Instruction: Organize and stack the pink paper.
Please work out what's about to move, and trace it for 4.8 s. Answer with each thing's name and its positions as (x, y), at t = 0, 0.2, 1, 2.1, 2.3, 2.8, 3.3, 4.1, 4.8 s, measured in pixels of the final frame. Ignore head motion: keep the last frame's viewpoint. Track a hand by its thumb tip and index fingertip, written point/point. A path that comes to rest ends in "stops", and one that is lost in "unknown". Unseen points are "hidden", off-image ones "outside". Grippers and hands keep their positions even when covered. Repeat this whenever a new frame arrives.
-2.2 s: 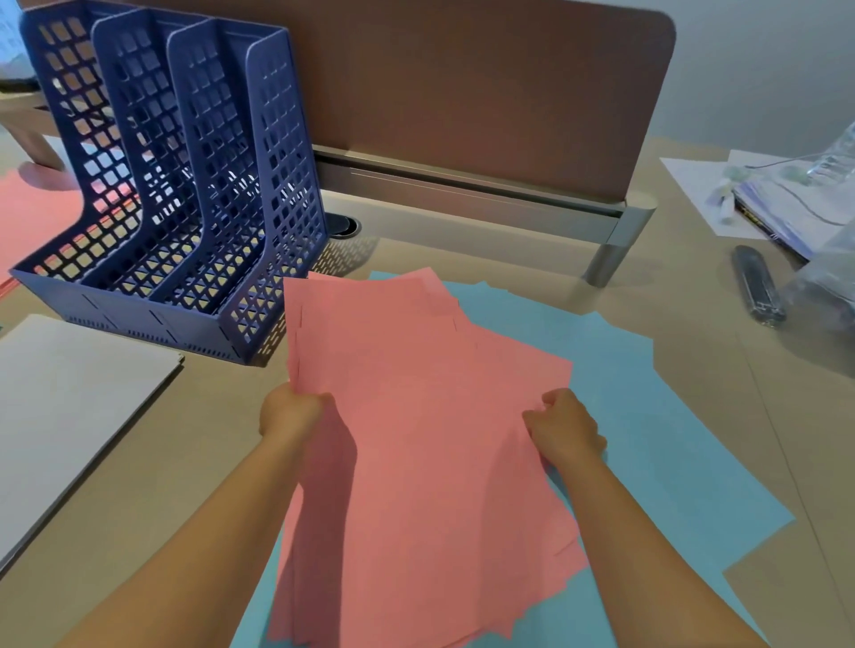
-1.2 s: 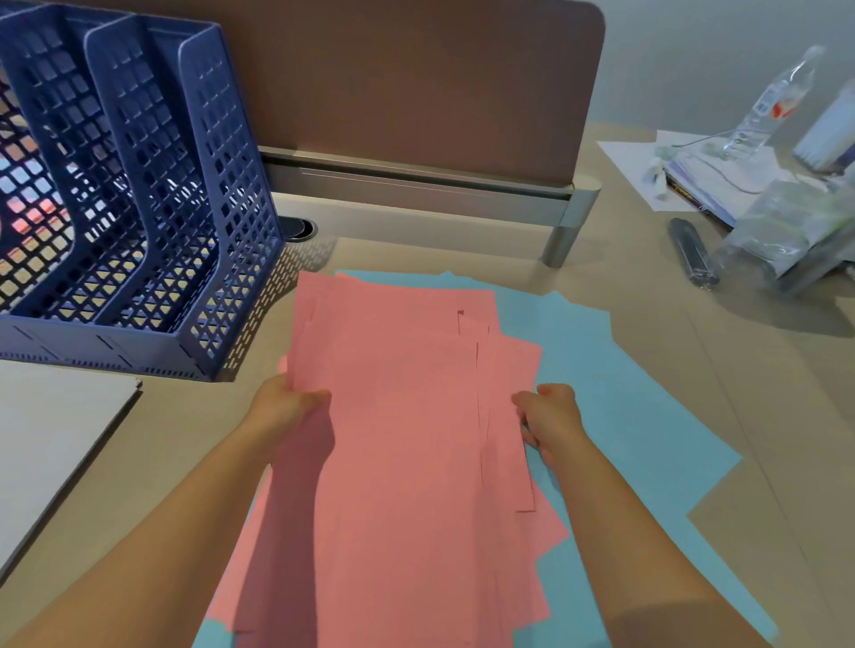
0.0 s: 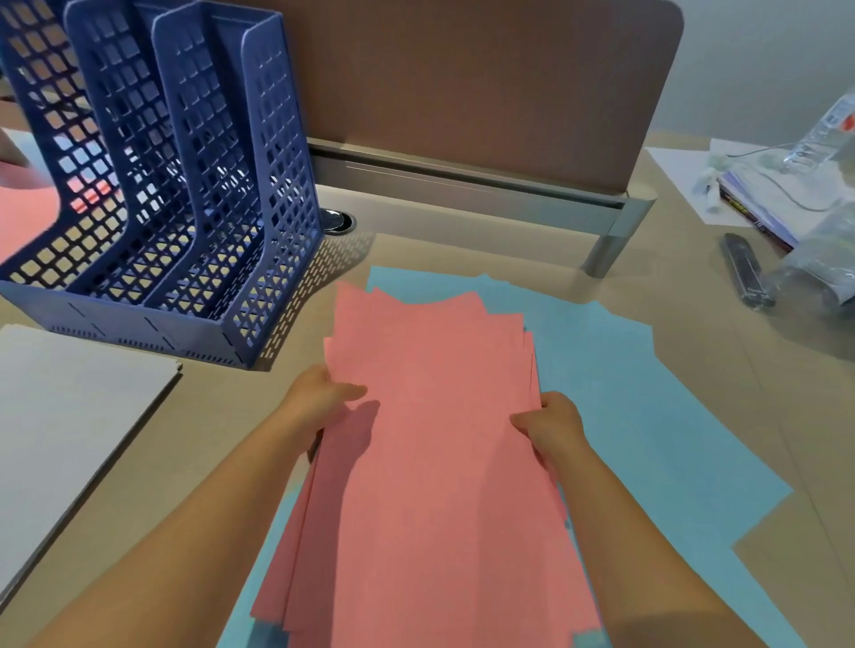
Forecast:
bunch of pink paper sheets: (430, 468) (428, 476) (507, 240) (493, 269) (492, 269) (498, 244) (501, 264) (489, 313) (468, 359)
left hand: (358, 392)/(362, 379) (356, 427)/(365, 398) (416, 318)/(386, 238) (416, 260)/(391, 204) (430, 263)/(411, 209) (414, 196)/(418, 169) (424, 205)/(416, 159) (352, 115)/(380, 120) (386, 296)/(391, 284)
right hand: (517, 423)/(513, 416) (497, 423)/(496, 413) (599, 329)/(630, 296) (571, 261)/(583, 224) (558, 275)/(582, 241) (598, 207)/(596, 187) (620, 218)/(699, 161) (581, 276)/(591, 251) (559, 330)/(572, 314)

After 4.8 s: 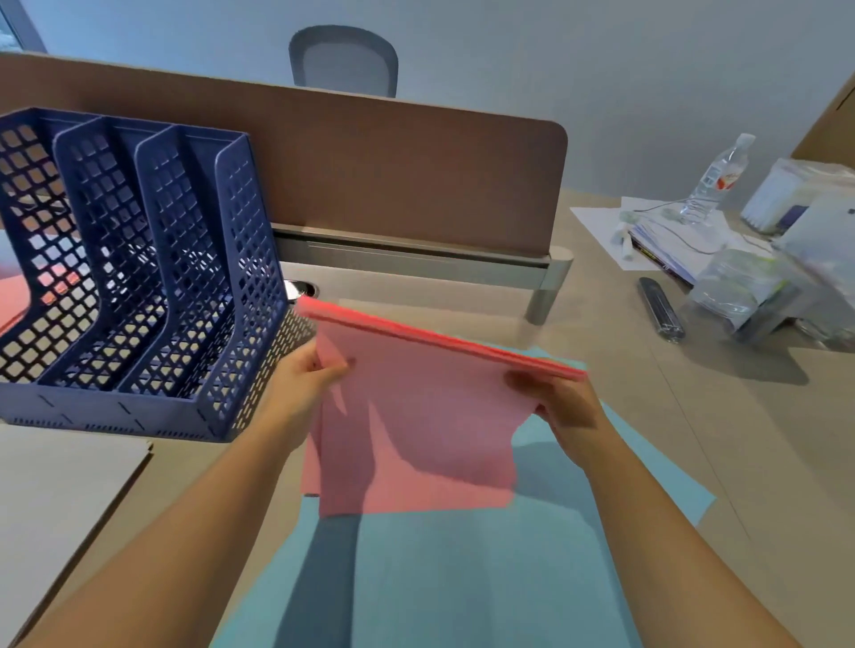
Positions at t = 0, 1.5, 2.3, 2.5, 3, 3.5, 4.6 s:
bunch of pink paper sheets: (425, 414) (458, 340) (386, 417) (361, 384) (357, 393) (358, 390) (167, 435)
left hand: (349, 364)/(353, 354) (369, 374)/(378, 359) (238, 357)/(175, 313) (206, 379)/(190, 359) (211, 398)/(190, 379) (219, 401)/(210, 378) outside
right hand: (498, 383)/(506, 368) (505, 379)/(506, 361) (473, 390)/(471, 378) (459, 375)/(457, 363) (440, 393)/(450, 348) (444, 400)/(450, 367) (268, 440)/(268, 437)

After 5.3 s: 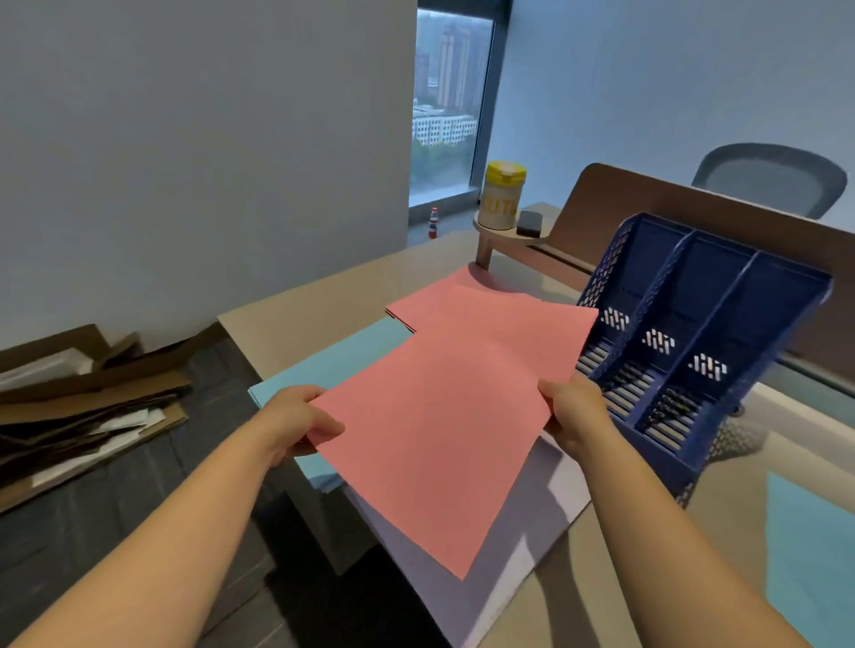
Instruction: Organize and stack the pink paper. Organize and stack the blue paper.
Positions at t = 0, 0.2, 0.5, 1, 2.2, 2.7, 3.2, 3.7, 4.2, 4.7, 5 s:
bunch of pink paper sheets: (457, 414) (440, 390) (450, 370) (473, 342) (481, 330) (481, 330) hidden hidden hidden hidden hidden
bunch of blue paper sheets: (812, 561) (812, 561) (812, 561) (812, 561) (812, 561) (812, 561) (812, 561) outside outside outside outside
left hand: (338, 429)/(344, 406) (323, 387)/(331, 378) (345, 328)/(357, 328) (397, 296)/(405, 298) (508, 315)/(524, 300) (703, 538)/(724, 495) outside outside outside outside outside
right hand: (537, 389)/(528, 368) (501, 352)/(491, 343) (499, 337)/(496, 335) (489, 337)/(487, 328) (592, 387)/(630, 395) outside outside outside outside outside outside

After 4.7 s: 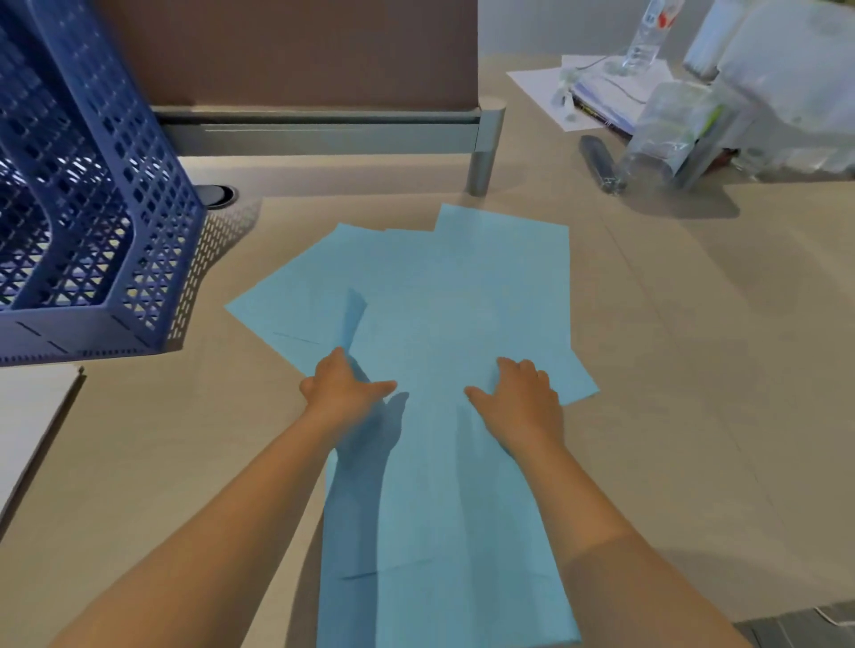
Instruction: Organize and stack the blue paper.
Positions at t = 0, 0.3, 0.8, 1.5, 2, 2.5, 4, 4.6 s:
bunch of blue paper sheets: (430, 394) (427, 399) (426, 398) (429, 422) (415, 423) (399, 394) (368, 381) (379, 377)
left hand: (391, 376)/(347, 362) (356, 395)/(326, 379) (318, 385)/(302, 379) (349, 404)/(305, 399) (332, 406)/(328, 399) (283, 353)/(265, 355) (244, 342)/(186, 323) (255, 345)/(220, 315)
right hand: (469, 382)/(501, 359) (501, 375)/(514, 363) (513, 390)/(552, 365) (506, 423)/(529, 417) (493, 386)/(490, 390) (488, 356)/(498, 320) (469, 418)/(491, 391) (523, 373)/(513, 379)

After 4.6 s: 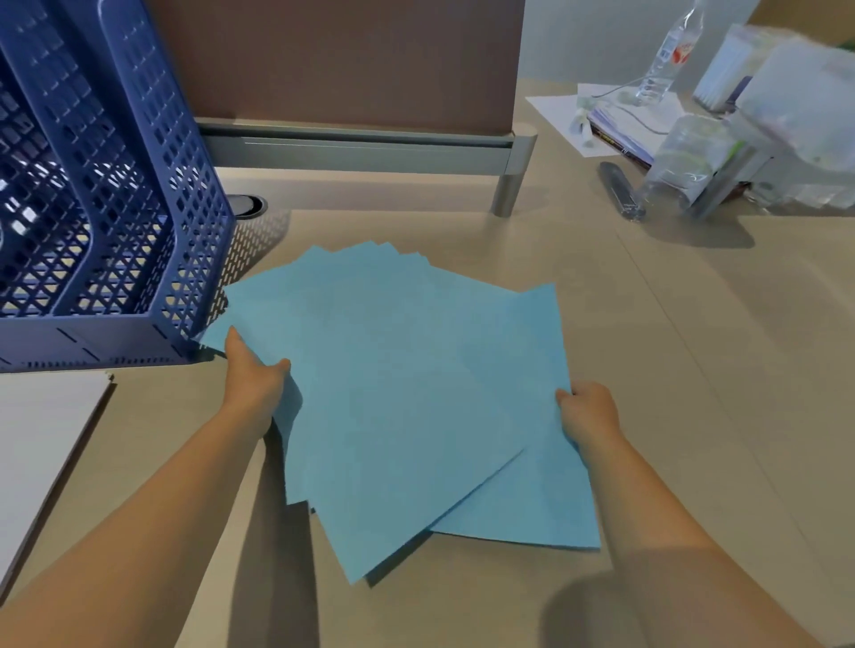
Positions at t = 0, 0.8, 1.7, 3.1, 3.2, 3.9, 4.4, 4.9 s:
bunch of blue paper sheets: (407, 394) (400, 400) (386, 437) (346, 232) (346, 231) (354, 218) (360, 202) (64, 292)
left hand: (287, 359)/(252, 327) (356, 329)/(307, 287) (316, 389)/(297, 385) (251, 210)/(243, 183) (259, 217)/(253, 191) (291, 273)/(283, 242) (281, 273)/(284, 250) outside
right hand: (554, 396)/(542, 401) (469, 340)/(481, 316) (448, 382)/(446, 380) (428, 226)/(428, 198) (421, 225)/(420, 201) (410, 269)/(414, 246) (415, 282)/(409, 267) (200, 292)/(175, 272)

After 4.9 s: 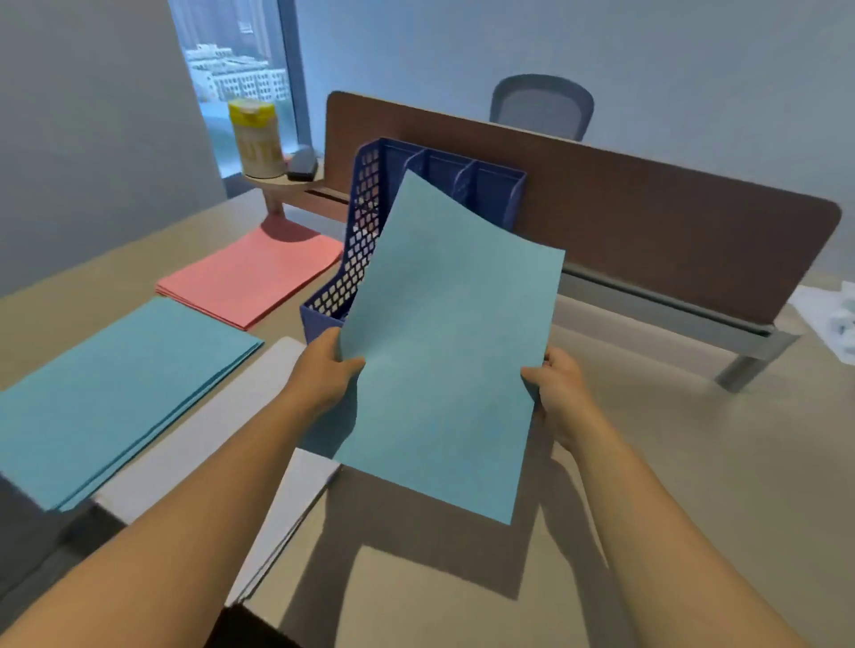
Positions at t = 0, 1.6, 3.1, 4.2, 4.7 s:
bunch of blue paper sheets: (448, 345) (107, 416) (9, 250) (28, 252) (68, 262)
neat stack of blue paper: (114, 394) (61, 410) outside outside (4, 238)
left hand: (361, 351)/(358, 329) (61, 386)/(29, 389) outside outside (20, 274)/(14, 256)
right hand: (516, 373)/(505, 355) (182, 382)/(196, 384) (69, 243)/(61, 210) (73, 261)/(88, 235) (112, 278)/(114, 255)

